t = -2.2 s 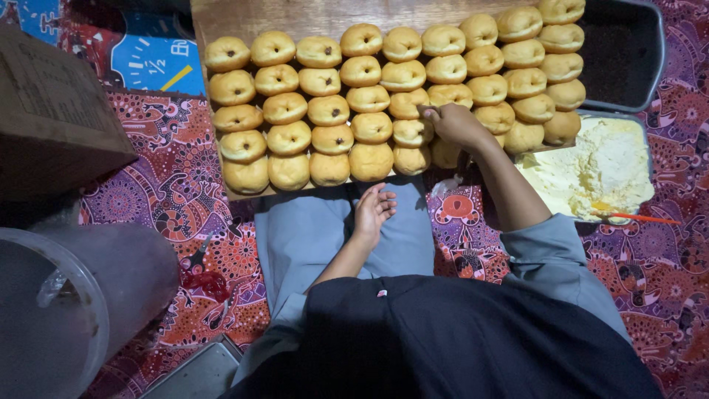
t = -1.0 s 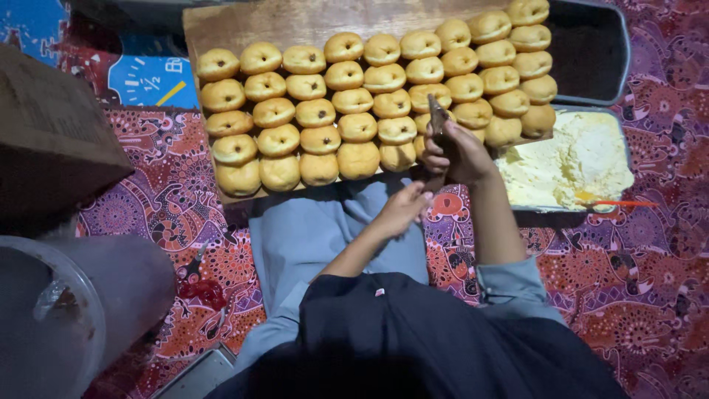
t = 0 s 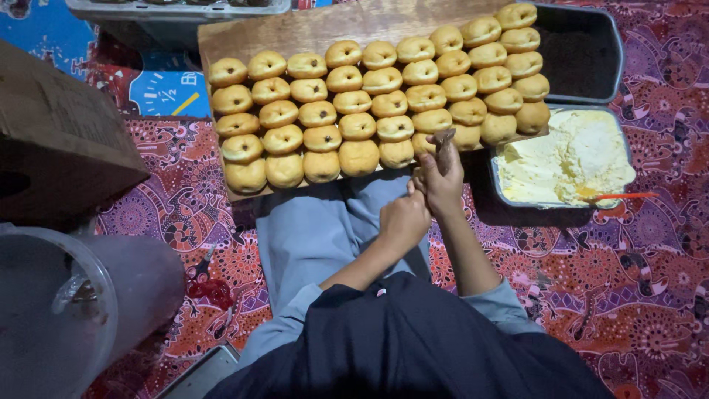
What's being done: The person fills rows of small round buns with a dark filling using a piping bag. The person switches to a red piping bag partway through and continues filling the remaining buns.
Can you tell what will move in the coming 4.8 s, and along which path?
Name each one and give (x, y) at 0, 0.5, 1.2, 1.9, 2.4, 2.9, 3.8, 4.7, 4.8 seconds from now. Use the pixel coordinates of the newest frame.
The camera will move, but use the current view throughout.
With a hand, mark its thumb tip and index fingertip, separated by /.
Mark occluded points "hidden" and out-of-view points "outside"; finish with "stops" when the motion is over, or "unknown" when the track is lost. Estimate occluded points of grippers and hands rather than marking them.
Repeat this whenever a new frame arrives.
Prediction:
nearly empty chocolate piping bag: (442, 157) (447, 148) (446, 124) (453, 120) (432, 108) (436, 108) (446, 100) (410, 76) (412, 72)
left hand: (421, 204)/(418, 205) (433, 202)/(425, 209) (427, 205)/(426, 198) (329, 176)/(340, 173) (324, 176)/(335, 172) (321, 176)/(332, 172) (314, 177)/(325, 171) (307, 176)/(318, 171) (306, 176)/(317, 171)
right hand: (425, 154)/(429, 139) (435, 138)/(437, 129) (416, 94)/(423, 96) (409, 94)/(417, 94) (398, 92)/(412, 100) (399, 90)/(407, 96) (399, 66)/(413, 73) (386, 52)/(398, 69) (387, 49)/(401, 66)

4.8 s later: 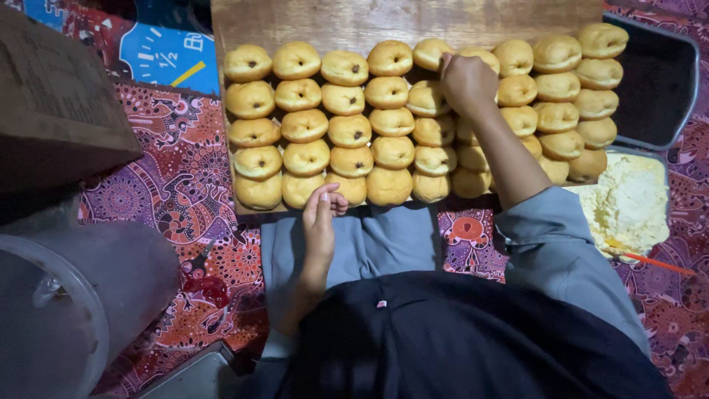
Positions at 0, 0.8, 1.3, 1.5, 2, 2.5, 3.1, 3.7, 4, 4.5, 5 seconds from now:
nearly empty chocolate piping bag: (465, 86) (473, 83) (455, 84) (455, 84) (457, 86) (513, 145) (436, 238) (387, 259) (400, 255) (507, 255) (506, 264)
left hand: (324, 193)/(337, 186) (317, 192)/(330, 185) (317, 192)/(329, 184) (317, 193)/(329, 185) (317, 193)/(329, 185) (361, 196)/(368, 185) (423, 258)/(428, 261) (374, 293)/(388, 291) (386, 290)/(401, 287) (491, 283)/(495, 273) (496, 268)/(486, 280)
right hand: (443, 53)/(453, 74) (455, 77)/(459, 63) (443, 76)/(455, 73) (446, 73)/(452, 75) (440, 72)/(453, 78) (517, 119)/(510, 118) (489, 201)/(473, 188) (491, 179)/(493, 174) (472, 194)/(471, 184) (507, 278)/(477, 248) (506, 289)/(489, 253)

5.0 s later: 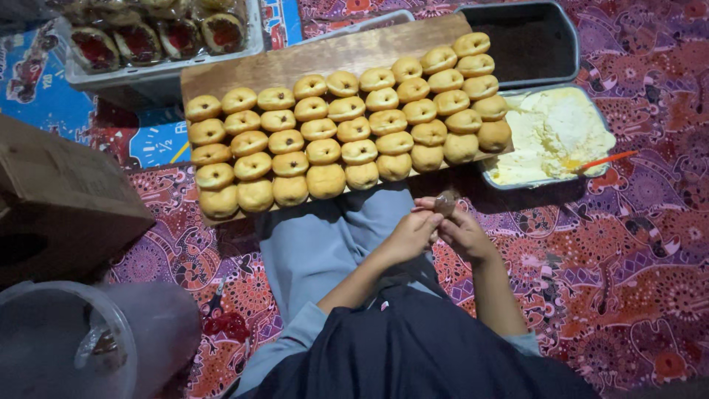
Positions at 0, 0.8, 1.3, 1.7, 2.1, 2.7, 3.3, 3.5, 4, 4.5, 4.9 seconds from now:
nearly empty chocolate piping bag: (443, 206) (479, 208) (487, 202) (450, 188) (429, 198) (426, 205) (424, 205) stops
left hand: (441, 216)/(441, 232) (468, 226)/(463, 236) (449, 246)/(445, 255) (430, 254)/(429, 261) (426, 258)/(426, 268) (424, 259)/(422, 268) (421, 254)/(420, 264) (420, 253)/(418, 262) (418, 248)/(416, 256) (422, 255)/(419, 262) (422, 256)/(419, 263)
right hand: (442, 221)/(423, 201) (476, 207)/(470, 213) (482, 195)/(476, 205) (439, 192)/(436, 194) (422, 197)/(419, 198) (411, 185)/(417, 187) (413, 185)/(416, 184) (412, 183)/(415, 188) (410, 173)/(413, 188) (410, 174)/(414, 179) (412, 170)/(412, 178)

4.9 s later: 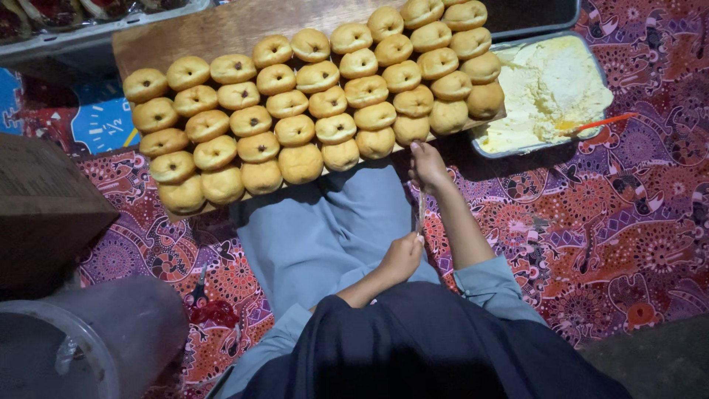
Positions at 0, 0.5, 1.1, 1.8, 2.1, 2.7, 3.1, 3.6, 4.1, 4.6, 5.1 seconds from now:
nearly empty chocolate piping bag: (421, 188) (422, 189) (430, 189) (461, 179) (462, 185) (444, 173) (438, 166) (436, 159) stops
left hand: (421, 237)/(418, 244) (422, 238)/(419, 245) (427, 244)/(422, 250) (441, 227)/(436, 237) (443, 236)/(438, 242) (427, 235)/(423, 241) (421, 220)/(419, 225) (422, 211)/(419, 219) (430, 211)/(427, 219) (441, 218)/(438, 226) (443, 220)/(440, 228)
right hand: (412, 144)/(411, 152) (414, 145)/(413, 155) (417, 159)/(421, 161) (459, 180)/(454, 192) (465, 164)/(459, 176) (442, 148)/(436, 155) (433, 130)/(430, 146) (430, 126)/(429, 141) (427, 120)/(428, 138) (426, 117)/(428, 130) (426, 117)/(430, 130)

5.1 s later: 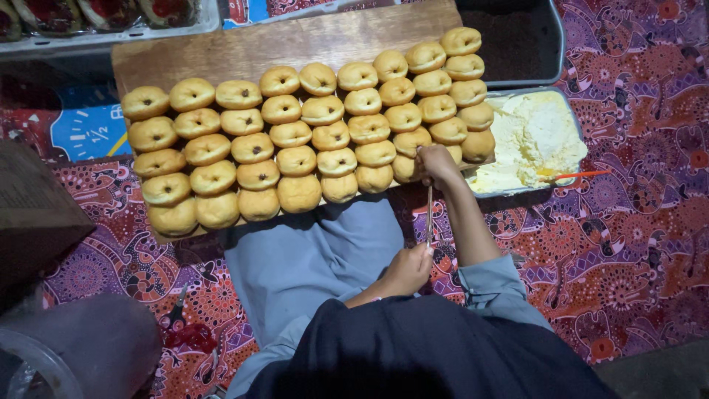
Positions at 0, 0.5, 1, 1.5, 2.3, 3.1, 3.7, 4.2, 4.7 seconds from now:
nearly empty chocolate piping bag: (430, 193) (433, 194) (440, 207) (349, 215) (134, 309) (134, 309) hidden hidden hidden
small scissors: (176, 311) (176, 311) (176, 311) hidden hidden hidden (245, 254) (244, 247) (240, 234)
left hand: (431, 250)/(426, 258) (433, 251)/(429, 257) (432, 265)/(429, 269) (375, 251)/(378, 251) (202, 310)/(197, 302) (208, 268)/(183, 262) (128, 302)/(129, 294) (122, 315)/(114, 310) (113, 309)/(111, 312)
right hand: (417, 148)/(421, 161) (418, 150)/(424, 161) (428, 157)/(433, 169) (352, 213)/(344, 219) (304, 247)/(292, 244) (275, 273)/(273, 272) (246, 258)/(241, 258) (242, 241)/(239, 245) (246, 235)/(243, 237)

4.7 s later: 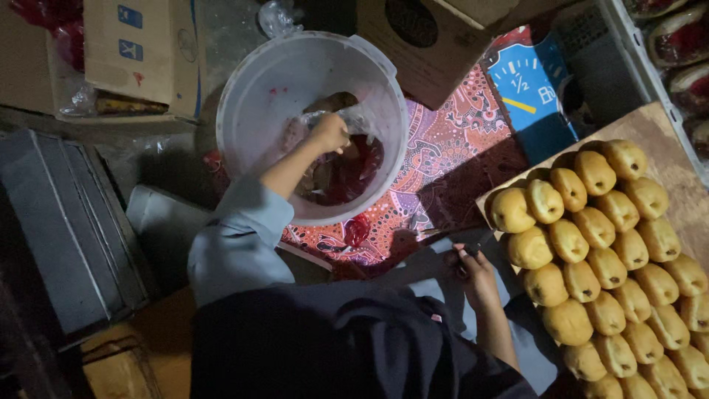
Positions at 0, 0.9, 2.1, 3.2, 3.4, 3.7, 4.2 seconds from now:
small scissors: (470, 253) (486, 277) (508, 357) (507, 375) (507, 382) (508, 385) outside
full chocolate piping bag: (330, 150) (409, 241) (455, 359) (460, 372) (454, 369) (455, 375) (462, 383)
left hand: (347, 143)/(344, 142) (389, 204)/(385, 195) (467, 312)/(469, 316) (474, 329)/(479, 327) (468, 326)/(473, 323) (467, 324)/(472, 323) (476, 333)/(479, 332)
right hand: (463, 254)/(458, 248) (463, 273)/(468, 257) (481, 357)/(497, 334) (488, 383)/(488, 355) (487, 384)/(487, 357) (485, 385)/(488, 360) (486, 394)/(489, 368)

